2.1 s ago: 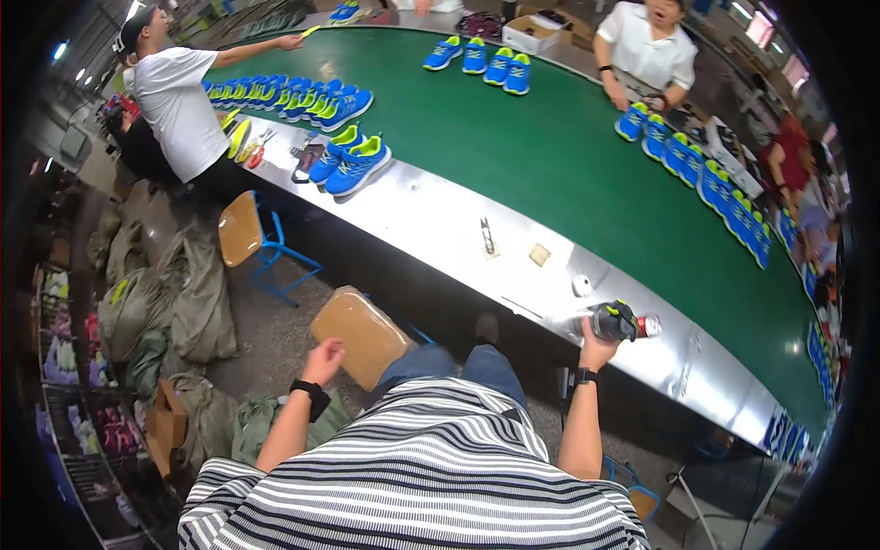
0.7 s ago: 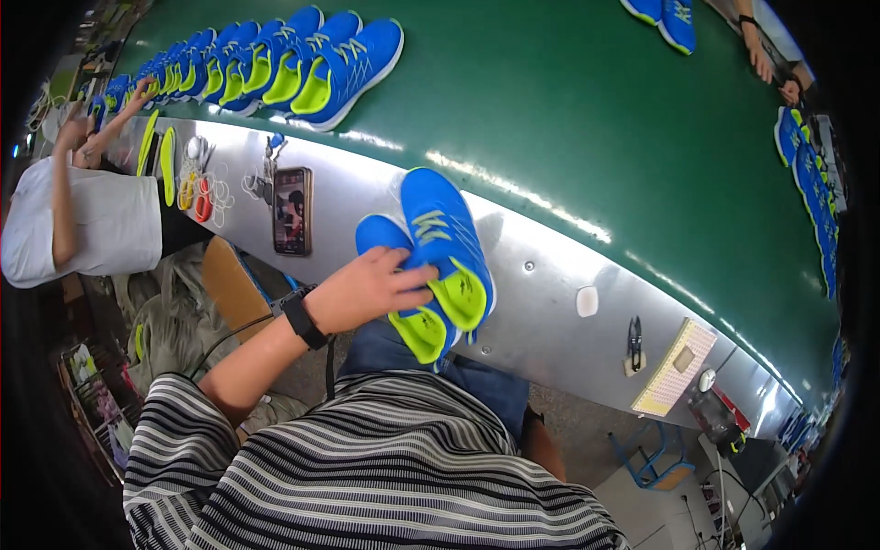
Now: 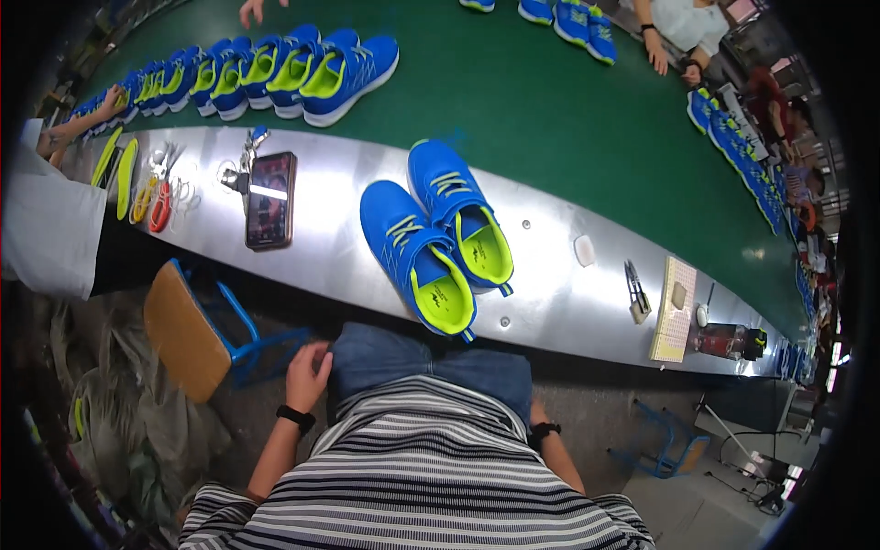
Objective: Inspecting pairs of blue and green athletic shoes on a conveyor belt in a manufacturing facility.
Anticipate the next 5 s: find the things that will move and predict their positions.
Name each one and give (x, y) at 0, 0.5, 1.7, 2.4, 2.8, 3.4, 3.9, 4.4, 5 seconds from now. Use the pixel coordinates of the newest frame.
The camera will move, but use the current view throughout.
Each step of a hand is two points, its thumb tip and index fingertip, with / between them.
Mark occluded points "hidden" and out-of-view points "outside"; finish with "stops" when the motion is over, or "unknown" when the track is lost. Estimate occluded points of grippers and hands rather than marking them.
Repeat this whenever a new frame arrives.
blue and green shoe: (415, 258) (415, 258) (416, 244) (460, 237) (452, 233) (489, 202) (688, 187) (711, 189) (711, 189)
blue and green shoe: (461, 216) (461, 216) (510, 250) (539, 252) (539, 254) (543, 186) (713, 201) (731, 203) (731, 203)
blue and green shoe: (327, 71) (327, 71) (327, 71) (327, 71) (327, 71) (327, 71) (327, 71) (377, 82) (413, 182)
blue and green shoe: (355, 80) (355, 80) (355, 80) (355, 80) (355, 80) (355, 80) (355, 80) (355, 80) (492, 186)
left hand: (329, 356)/(326, 348) (351, 374)/(349, 375) (393, 284)/(398, 252) (428, 279)/(437, 250) (417, 290)/(429, 257) (454, 269)/(455, 223) (379, 134)/(380, 116) (358, 85)/(349, 74) (383, 222)/(392, 195)
right hand: (515, 400)/(517, 398) (540, 449)/(539, 447) (512, 287)/(504, 263) (518, 303)/(516, 272) (522, 314)/(523, 283) (509, 247)/(559, 208) (710, 212)/(734, 211) (463, 98)/(487, 105) (496, 224)/(489, 207)

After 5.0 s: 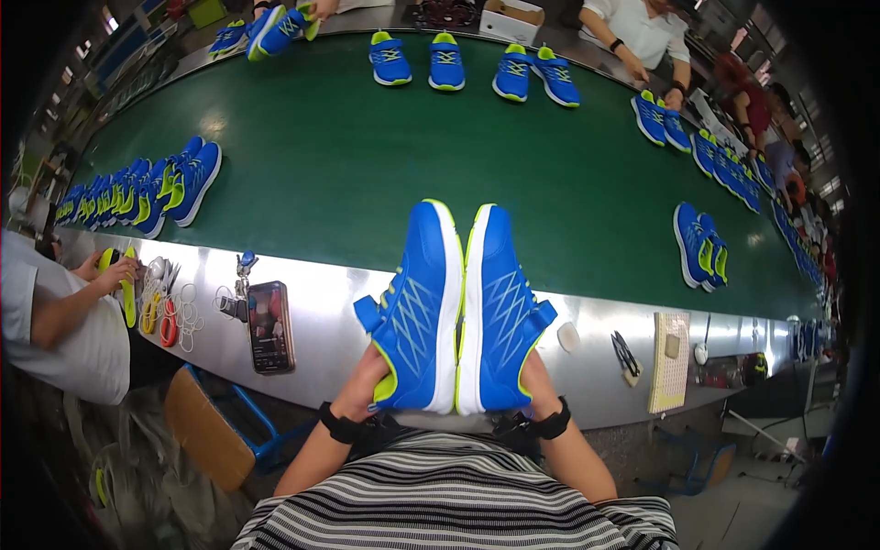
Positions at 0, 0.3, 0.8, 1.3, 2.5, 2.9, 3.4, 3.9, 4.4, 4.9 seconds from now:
blue and green shoe: (422, 308) (430, 327) (419, 326) (421, 315) (371, 79) stops
blue and green shoe: (495, 309) (533, 332) (513, 324) (478, 316) (327, 74) stops
blue and green shoe: hidden hidden hidden hidden (177, 178) (191, 181) (225, 220) (382, 351) (380, 342) (350, 331)
blue and green shoe: hidden hidden hidden hidden (207, 177) (225, 186) (280, 218) (449, 345) (474, 335) (468, 319)
left hand: (401, 353)/(404, 320) (414, 391)/(383, 347) (409, 388)/(379, 331) (400, 341)/(388, 320) (264, 237)/(260, 228) (204, 194)/(194, 183) (261, 238)/(247, 228) (382, 395)/(367, 350) (367, 405)/(379, 353) (353, 388)/(314, 358)
right hand: (502, 341)/(493, 320) (518, 396)/(553, 344) (515, 388)/(545, 323) (497, 358)/(516, 311) (606, 228)/(610, 205) (501, 400)/(507, 376) (443, 381)/(447, 346) (464, 383)/(476, 346) (474, 387)/(472, 356) (461, 388)/(486, 356)

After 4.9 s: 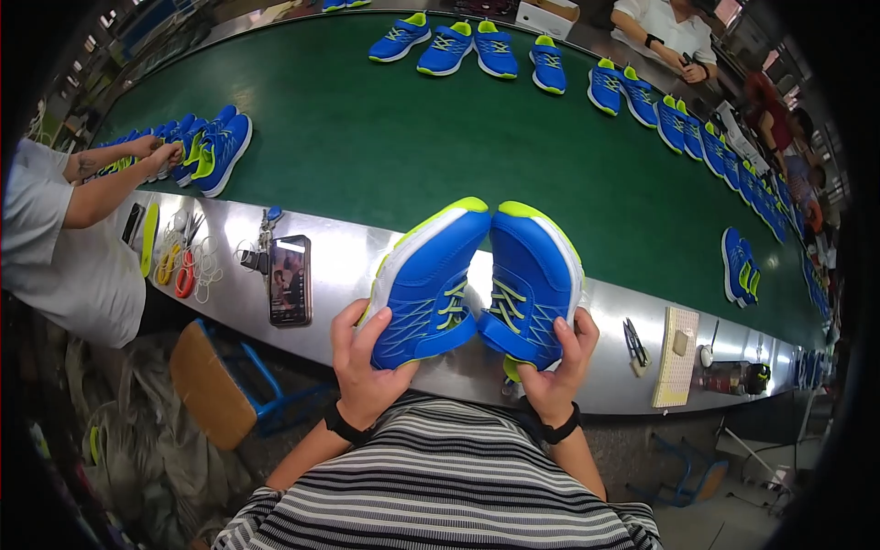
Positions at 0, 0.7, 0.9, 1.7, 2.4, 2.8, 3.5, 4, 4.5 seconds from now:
blue and green shoe: (424, 286) (437, 259) (434, 267) (395, 154) (388, 56) stops
blue and green shoe: (531, 286) (505, 267) (499, 273) (371, 111) (362, 45) stops
blue and green shoe: hidden hidden hidden (215, 142) (215, 142) (226, 145) (334, 214) (388, 304) (413, 298)
blue and green shoe: hidden hidden hidden (238, 134) (235, 143) (243, 159) (370, 248) (455, 312) (502, 303)
left hand: (411, 349)/(384, 311) (427, 258)/(406, 239) (415, 280)/(399, 259) (379, 111)/(369, 99) (258, 137)/(247, 124) (250, 169)/(221, 147) (391, 301)/(359, 239) (391, 343)/(368, 292) (406, 336)/(415, 314)
right hand: (516, 356)/(553, 320) (535, 264)/(535, 252) (521, 278)/(529, 258) (488, 322)/(498, 285) (481, 321)/(489, 278) (484, 322)/(493, 277) (436, 329)/(464, 269) (471, 343)/(492, 302) (500, 343)/(491, 331)

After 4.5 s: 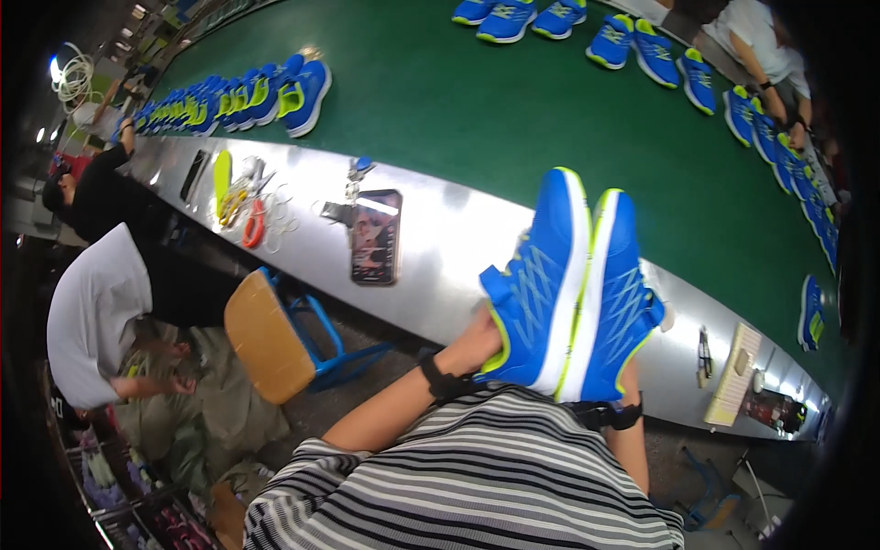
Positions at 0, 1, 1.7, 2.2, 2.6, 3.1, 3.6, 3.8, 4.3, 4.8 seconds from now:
blue and green shoe: (539, 282) (529, 256) (528, 240) (537, 259) (536, 265) (560, 281) (455, 149) (453, 28) (485, 9) (485, 9)
blue and green shoe: (613, 298) (627, 276) (597, 247) (589, 269) (594, 259) (529, 207) (413, 112) (405, 28) (449, 3) (449, 3)
blue and green shoe: hidden hidden hidden hidden hidden (299, 84) (299, 84) (299, 84) (299, 76) (317, 99)
blue and green shoe: hidden hidden hidden (328, 98) (328, 98) (328, 98) (328, 98) (328, 96) (330, 91) (350, 96)
left hand: (520, 320)/(530, 297) (526, 320)/(501, 263) (538, 251)/(503, 216) (533, 298)/(548, 262) (573, 301)/(573, 297) (529, 258)/(515, 234) (437, 93)/(413, 97) outside (324, 101)/(296, 66) (342, 101)/(336, 67)
right hand: (601, 337)/(593, 323) (606, 343)/(649, 302) (626, 256)/(630, 226) (591, 315)/(612, 273) (623, 302)/(629, 276) (601, 319)/(619, 281) (584, 322)/(607, 284) (576, 324)/(600, 285) (572, 322)/(596, 280) (570, 312)/(592, 270)

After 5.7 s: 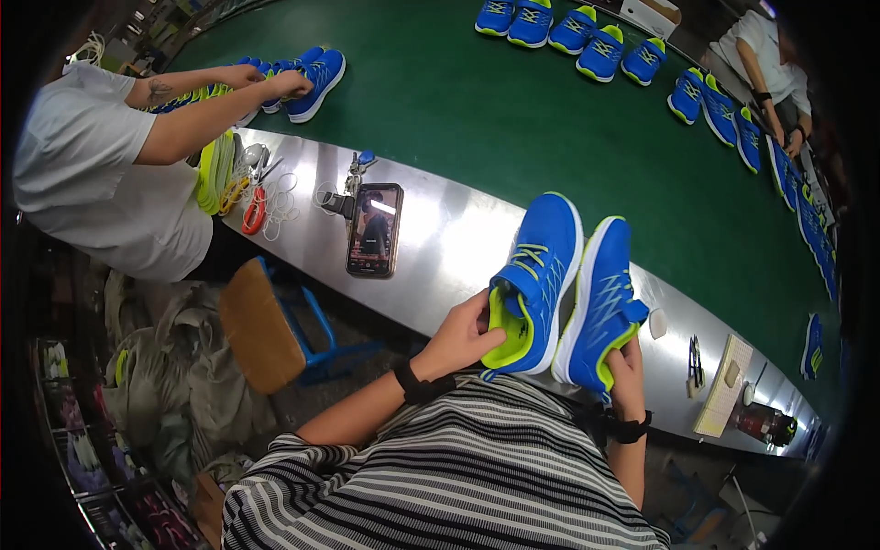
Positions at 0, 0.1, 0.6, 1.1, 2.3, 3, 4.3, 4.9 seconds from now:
blue and green shoe: (533, 282) (543, 286) (531, 262) (536, 252) (528, 257) (444, 109) (498, 13) (498, 13)
blue and green shoe: (601, 305) (614, 307) (610, 294) (633, 280) (576, 265) (413, 57) (464, 10) (464, 10)
left hand: (502, 335)/(509, 294) (508, 338)/(524, 296) (495, 338)/(518, 281) (505, 317)/(499, 263) (530, 303)/(556, 288) (412, 65)/(406, 52) (325, 77)/(306, 80) (336, 123)/(332, 118)
right hand: (603, 350)/(609, 315) (607, 353)/(606, 326) (609, 347)/(610, 311) (612, 347)/(663, 315) (586, 314)/(609, 269) (582, 326)/(608, 289) (567, 318)/(597, 278) (568, 304)/(593, 264)

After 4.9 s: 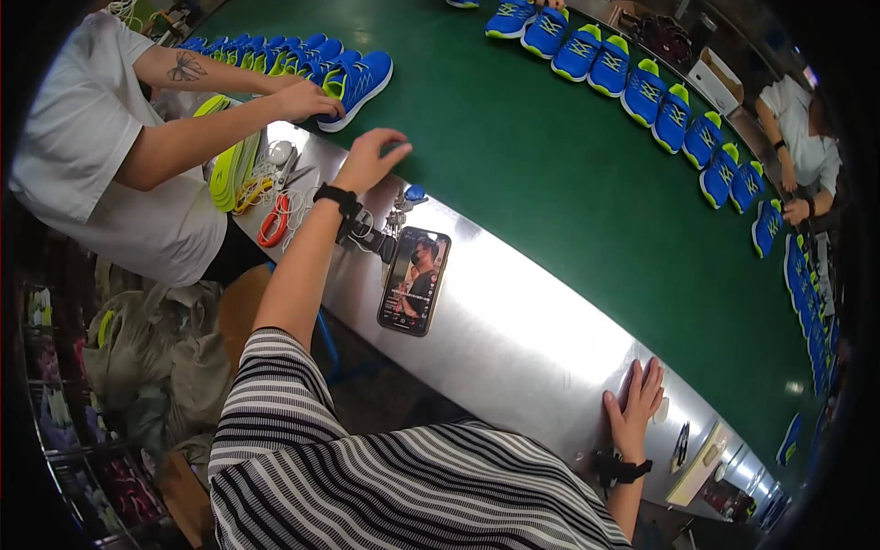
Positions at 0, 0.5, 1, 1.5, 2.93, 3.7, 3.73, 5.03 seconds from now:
blue and green shoe: hidden hidden (332, 111) (332, 111) (332, 111) (346, 100) (350, 99) (549, 377)
blue and green shoe: (356, 89) (356, 89) (356, 89) (356, 89) (356, 89) (401, 120) (402, 120) (589, 381)
left hand: (409, 150)/(403, 140) (395, 221)/(400, 205) (432, 309)/(431, 295) (492, 383)/(498, 372) (479, 367)/(481, 359) (369, 124)/(347, 94) (368, 122)/(351, 91) (500, 391)/(503, 349)

